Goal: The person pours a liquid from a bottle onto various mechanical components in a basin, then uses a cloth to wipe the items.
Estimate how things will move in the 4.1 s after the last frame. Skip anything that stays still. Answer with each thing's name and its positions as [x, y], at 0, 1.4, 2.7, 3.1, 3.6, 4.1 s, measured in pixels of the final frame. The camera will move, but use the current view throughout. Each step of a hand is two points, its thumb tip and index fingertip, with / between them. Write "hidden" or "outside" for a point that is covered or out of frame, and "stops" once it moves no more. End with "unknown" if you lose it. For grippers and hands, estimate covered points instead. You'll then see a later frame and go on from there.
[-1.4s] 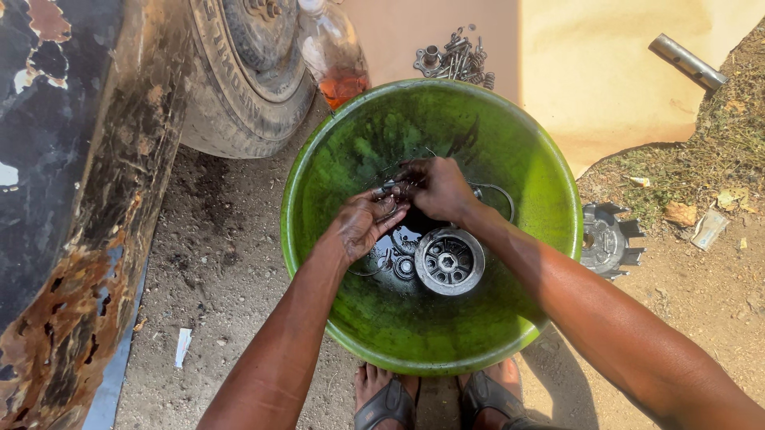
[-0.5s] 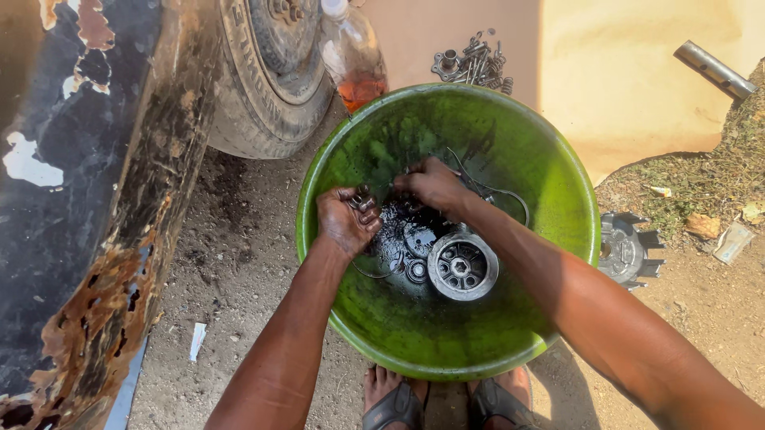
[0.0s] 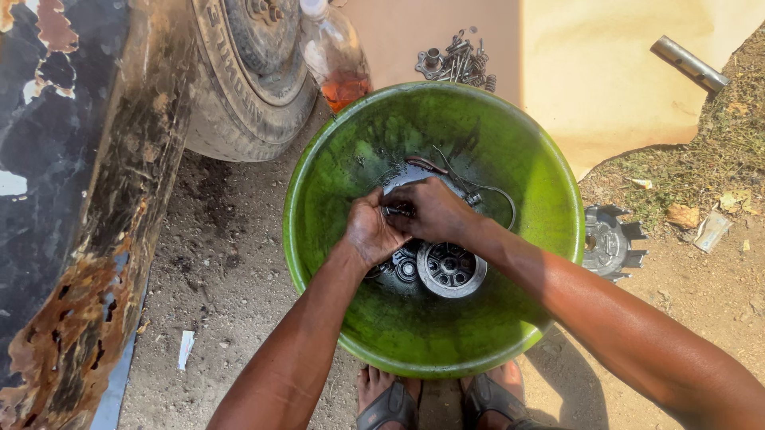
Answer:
small metal bearing parts: [392, 210] [376, 198] [364, 204] [386, 208] [381, 207] [391, 205]
round metal bearing ring: [406, 270] [406, 270] [393, 209] [401, 187] [396, 195] hidden
left hand: [376, 190]/[402, 196] [367, 177]/[379, 178] [365, 179]/[372, 195] [390, 189]/[393, 196] [382, 188]/[385, 199] [392, 197]/[398, 200]
right hand: [393, 224]/[384, 203] [382, 206]/[367, 195] [398, 224]/[384, 202] [409, 210]/[396, 179] [405, 202]/[394, 193] [406, 196]/[405, 175]

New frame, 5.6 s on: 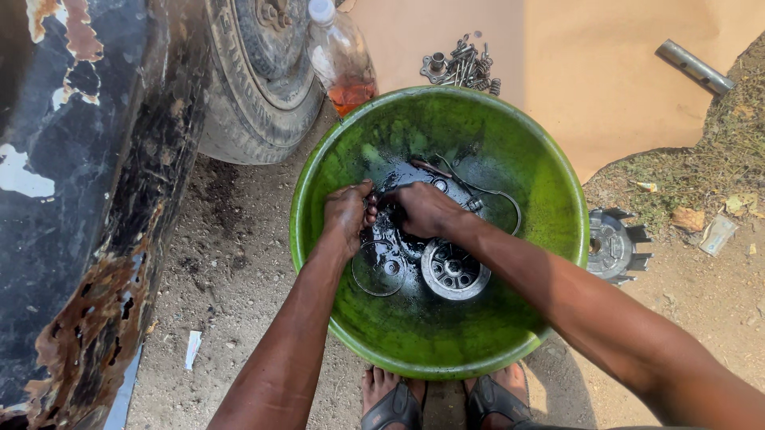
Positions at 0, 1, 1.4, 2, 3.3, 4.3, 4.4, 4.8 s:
small metal bearing parts: [371, 201] [405, 202] [396, 201] [400, 199] [391, 209] [386, 212] [383, 213] [373, 198]
left hand: [369, 185]/[372, 192] [401, 203]/[407, 199] [389, 205]/[394, 200] [398, 208]/[398, 196] [395, 200]/[397, 200] [392, 198]/[397, 202] [389, 199]/[393, 200] [362, 199]/[368, 183]
right hand: [409, 218]/[380, 204] [404, 187]/[400, 185] [406, 205]/[397, 185] [407, 187]/[398, 183] [408, 206]/[407, 191] [405, 215]/[405, 201] [406, 197]/[400, 194] [409, 188]/[411, 182]

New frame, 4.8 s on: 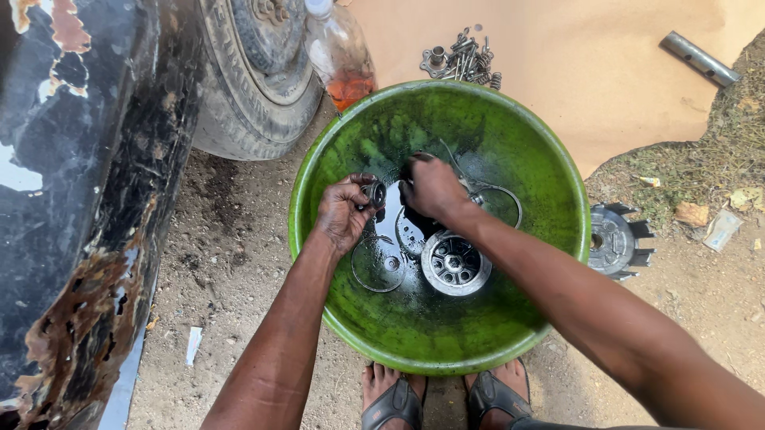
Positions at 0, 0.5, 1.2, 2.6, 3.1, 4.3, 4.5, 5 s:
small metal bearing parts: [373, 195] [389, 194] [398, 187] [388, 198] [380, 191] [383, 201] stops
left hand: [362, 196]/[369, 180] [374, 186]/[385, 184] [382, 185]/[385, 179] [383, 171]/[398, 185] [385, 203]/[389, 179] [375, 166]/[391, 194] [382, 169]/[402, 181] [376, 178]/[393, 180]
right hand: [410, 185]/[412, 179] [396, 203]/[382, 169] [395, 200]/[395, 156] [399, 200]/[397, 136] [403, 210]/[413, 144] [398, 189]/[408, 130] [390, 203]/[394, 141] [397, 206]/[374, 164]

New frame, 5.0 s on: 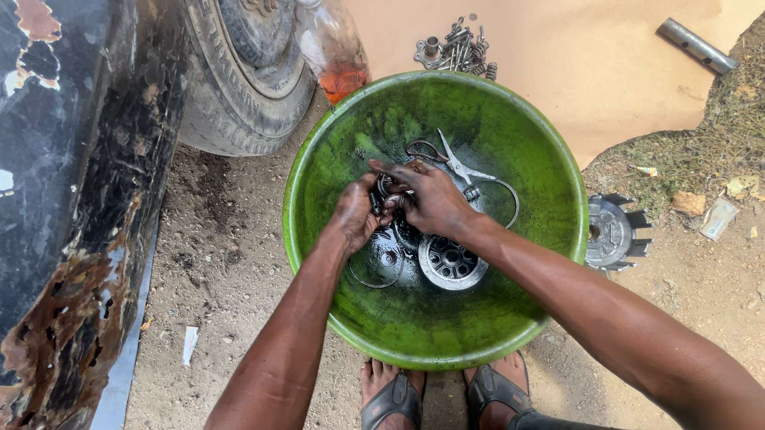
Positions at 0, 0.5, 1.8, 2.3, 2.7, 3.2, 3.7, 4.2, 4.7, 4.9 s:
left hand: [374, 174]/[391, 176] [374, 171]/[390, 176] [391, 197]/[396, 181] [392, 188]/[395, 195] [390, 203]/[394, 196] [403, 215]/[404, 192] [389, 208]/[394, 186] [392, 206]/[398, 194] [387, 203]/[397, 200] [382, 213]/[398, 194]
right hand: [396, 202]/[372, 160] [389, 196]/[391, 158] [403, 191]/[400, 162] [405, 183]/[409, 158] [404, 208]/[399, 167] [409, 197]/[409, 171] [401, 205]/[404, 186] [409, 217]/[403, 197] [409, 212]/[407, 200] [402, 207]/[403, 201]

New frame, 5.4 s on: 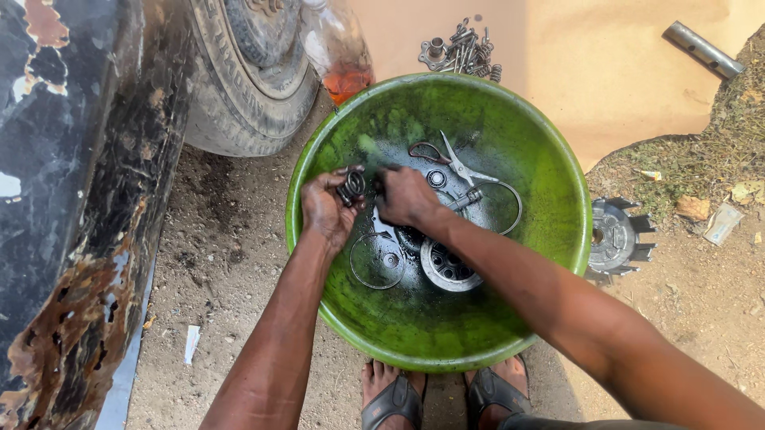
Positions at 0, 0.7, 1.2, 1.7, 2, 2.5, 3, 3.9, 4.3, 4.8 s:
small metal bearing parts: [351, 186] [398, 202] [394, 196] [391, 201] [386, 200] [361, 192] [356, 198] [374, 210] [432, 224] [402, 207]
large pale cloth rag: hidden hidden hidden hidden hidden hidden hidden [537, 291] [506, 268] [443, 269]
left hand: [338, 177]/[348, 170] [388, 183]/[402, 178] [385, 189]/[386, 178] [381, 195]/[379, 189] [376, 190]/[373, 185] [364, 173]/[367, 169] [372, 178]/[376, 179] [397, 182]/[401, 191] [464, 187]/[475, 193] [423, 166]/[429, 154]
right hand: [386, 192]/[385, 178] [400, 214]/[395, 186] [406, 179]/[404, 184] [399, 195]/[401, 191] [398, 196]/[400, 186] [440, 182]/[416, 169] [519, 420]/[499, 424] [555, 290]/[555, 273] [494, 233]/[479, 195] [447, 158]/[443, 161]

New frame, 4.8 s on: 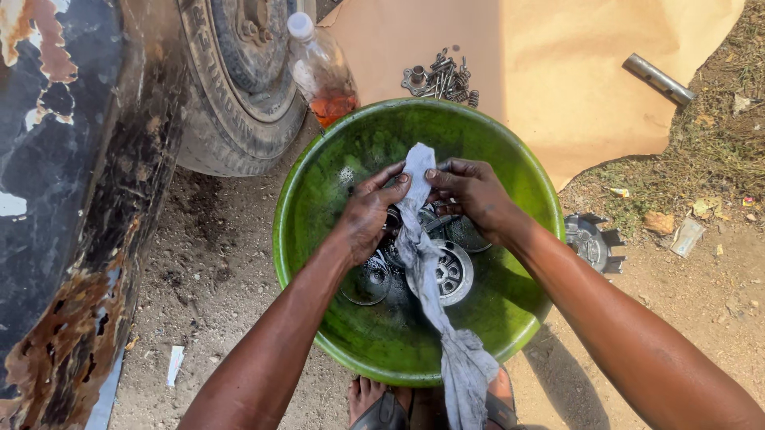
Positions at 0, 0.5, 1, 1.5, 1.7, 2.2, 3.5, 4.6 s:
small metal bearing parts: [390, 220] hidden hidden hidden hidden hidden [344, 222] [390, 209]
large pale cloth rag: [430, 281] [469, 270] [438, 269] [426, 356] [294, 349] [235, 342] stops
small pale cloth strip: hidden hidden hidden [652, 123] [570, 106] [436, 193] [383, 200] [401, 200]
left hand: [410, 180]/[415, 169] [469, 279]/[456, 273] [456, 232]/[452, 257] [373, 356]/[356, 373] [248, 405]/[234, 408] [243, 357]/[235, 359] [339, 189]/[355, 202] [368, 172]/[407, 173]
right hand: [432, 172]/[429, 175] [496, 97]/[485, 110] [596, 37]/[595, 46] [691, 54]/[673, 59] [602, 42]/[581, 33] [458, 178]/[444, 162] [396, 225]/[383, 213] [392, 193]/[395, 188]

